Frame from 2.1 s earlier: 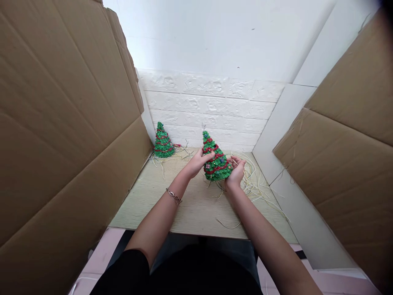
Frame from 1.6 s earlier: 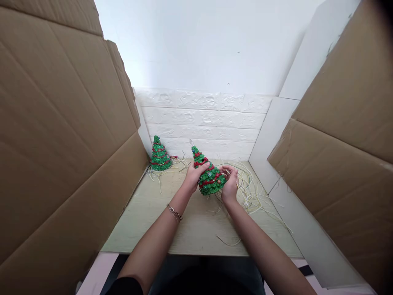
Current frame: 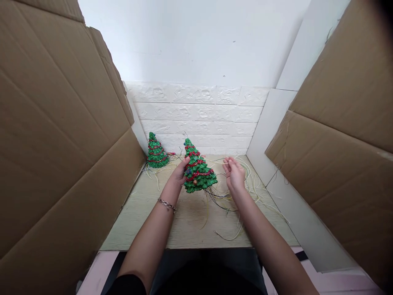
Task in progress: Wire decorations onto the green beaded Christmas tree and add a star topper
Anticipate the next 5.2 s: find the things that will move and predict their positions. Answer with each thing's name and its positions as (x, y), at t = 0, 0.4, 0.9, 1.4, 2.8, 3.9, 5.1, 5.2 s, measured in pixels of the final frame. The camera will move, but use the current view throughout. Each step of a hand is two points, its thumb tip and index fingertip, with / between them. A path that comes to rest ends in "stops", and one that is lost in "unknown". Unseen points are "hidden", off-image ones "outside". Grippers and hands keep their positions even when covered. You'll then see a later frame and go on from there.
green beaded Christmas tree with star topper: (196, 170) (192, 161) (194, 163) (193, 163) (188, 160) (191, 162) (180, 160) (180, 159)
thin pale yellow wire: (222, 161) (233, 160) (212, 166) (223, 159) (229, 160) (228, 160) stops
left hand: (191, 156)/(200, 156) (190, 152)/(186, 152) (197, 156)/(191, 153) (198, 156)/(191, 153) (191, 152)/(184, 150) (194, 153)/(188, 151) (179, 148)/(173, 148) (178, 147)/(172, 149)
right hand: (231, 158)/(230, 158) (245, 160)/(244, 155) (212, 167)/(209, 166) (234, 159)/(229, 154) (243, 156)/(242, 158) (242, 158)/(238, 151) (241, 164)/(244, 165) (247, 163)/(250, 165)

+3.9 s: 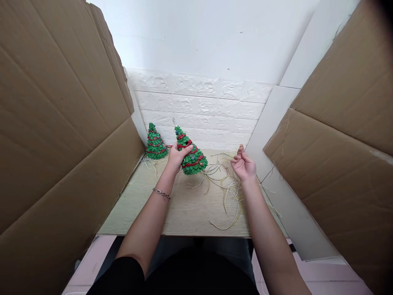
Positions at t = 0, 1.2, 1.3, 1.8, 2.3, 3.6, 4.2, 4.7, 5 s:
green beaded Christmas tree with star topper: (190, 155) (179, 152) (179, 152) (178, 151) (176, 150) (175, 149) (176, 149) (176, 149) (187, 153)
thin pale yellow wire: (226, 155) (223, 155) (223, 155) (223, 155) (217, 166) (205, 166) (214, 155) (222, 155) (220, 156)
left hand: (193, 146)/(188, 144) (178, 140)/(172, 140) (178, 139)/(172, 141) (174, 139)/(170, 140) (171, 138)/(167, 139) (167, 138)/(166, 138) (169, 138)/(167, 139) (170, 138)/(168, 140) (185, 141)/(184, 144)
right hand: (240, 153)/(237, 147) (239, 159)/(242, 160) (244, 158)/(248, 161) (237, 159)/(237, 156) (225, 168)/(219, 168) (207, 168)/(205, 170) (221, 157)/(217, 155) (244, 153)/(248, 149) (229, 152)/(226, 152)

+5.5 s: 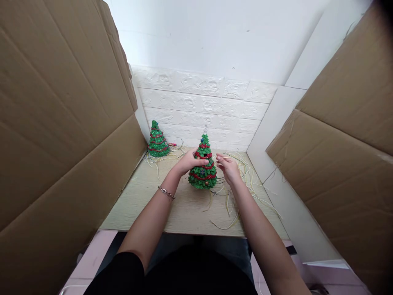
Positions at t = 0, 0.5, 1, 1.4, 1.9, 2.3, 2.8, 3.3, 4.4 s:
green beaded Christmas tree with star topper: (203, 166) (204, 170) (202, 168) (196, 158) (195, 157) (197, 157) stops
thin pale yellow wire: (218, 156) (218, 159) (230, 155) (222, 155) (215, 158) (215, 159) (214, 159) (215, 158) (211, 160)
left hand: (210, 163)/(208, 154) (211, 168)/(213, 156) (209, 165)/(208, 155) (203, 152)/(197, 146) (201, 150)/(195, 145) (204, 151)/(197, 145) stops
right hand: (217, 157)/(217, 155) (216, 158)/(211, 156) (246, 153)/(243, 151) (233, 155)/(234, 144) (219, 157)/(216, 159) (218, 158)/(215, 159) (218, 158)/(215, 160) (219, 157)/(215, 160) (212, 161)/(209, 160)

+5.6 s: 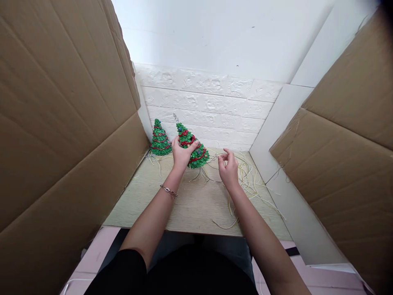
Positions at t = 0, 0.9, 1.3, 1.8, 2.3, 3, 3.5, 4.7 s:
green beaded Christmas tree with star topper: (192, 148) (197, 151) (199, 154) (200, 154) (200, 154) (199, 153) (201, 156) (189, 149)
left hand: (197, 141)/(186, 138) (204, 148)/(192, 138) (208, 153)/(197, 140) (208, 152)/(199, 141) (208, 150)/(198, 139) (207, 150)/(198, 140) (209, 154)/(201, 142) (182, 135)/(184, 138)
right hand: (219, 157)/(222, 150) (228, 156)/(222, 152) (224, 158)/(218, 154) (223, 159)/(215, 156) (219, 159)/(218, 154) (215, 160)/(212, 162) (210, 162)/(213, 161) (214, 157)/(214, 163)

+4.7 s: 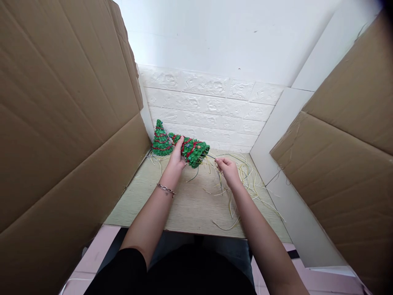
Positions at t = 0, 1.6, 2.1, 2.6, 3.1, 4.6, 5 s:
green beaded Christmas tree with star topper: (190, 150) (182, 143) stops
thin pale yellow wire: (212, 160) (231, 151) (215, 153) (216, 159) (233, 155) (202, 166) (206, 163)
left hand: (184, 136)/(185, 139) (165, 133)/(179, 132) (166, 133)/(179, 132) (166, 134)/(178, 133) stops
right hand: (216, 159)/(215, 164) (248, 154)/(246, 150) (222, 160)/(218, 155) (227, 161)/(224, 160) (247, 153)/(248, 154) (201, 176)/(201, 177) (210, 174)/(212, 176)

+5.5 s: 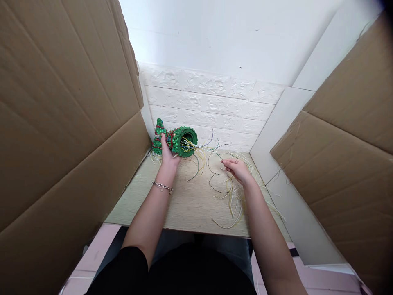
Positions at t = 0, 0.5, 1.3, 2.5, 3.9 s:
right hand: (222, 162)/(221, 163) (228, 155)/(229, 156) (213, 190)/(216, 188) (210, 164)/(206, 165) (223, 180)/(230, 183)

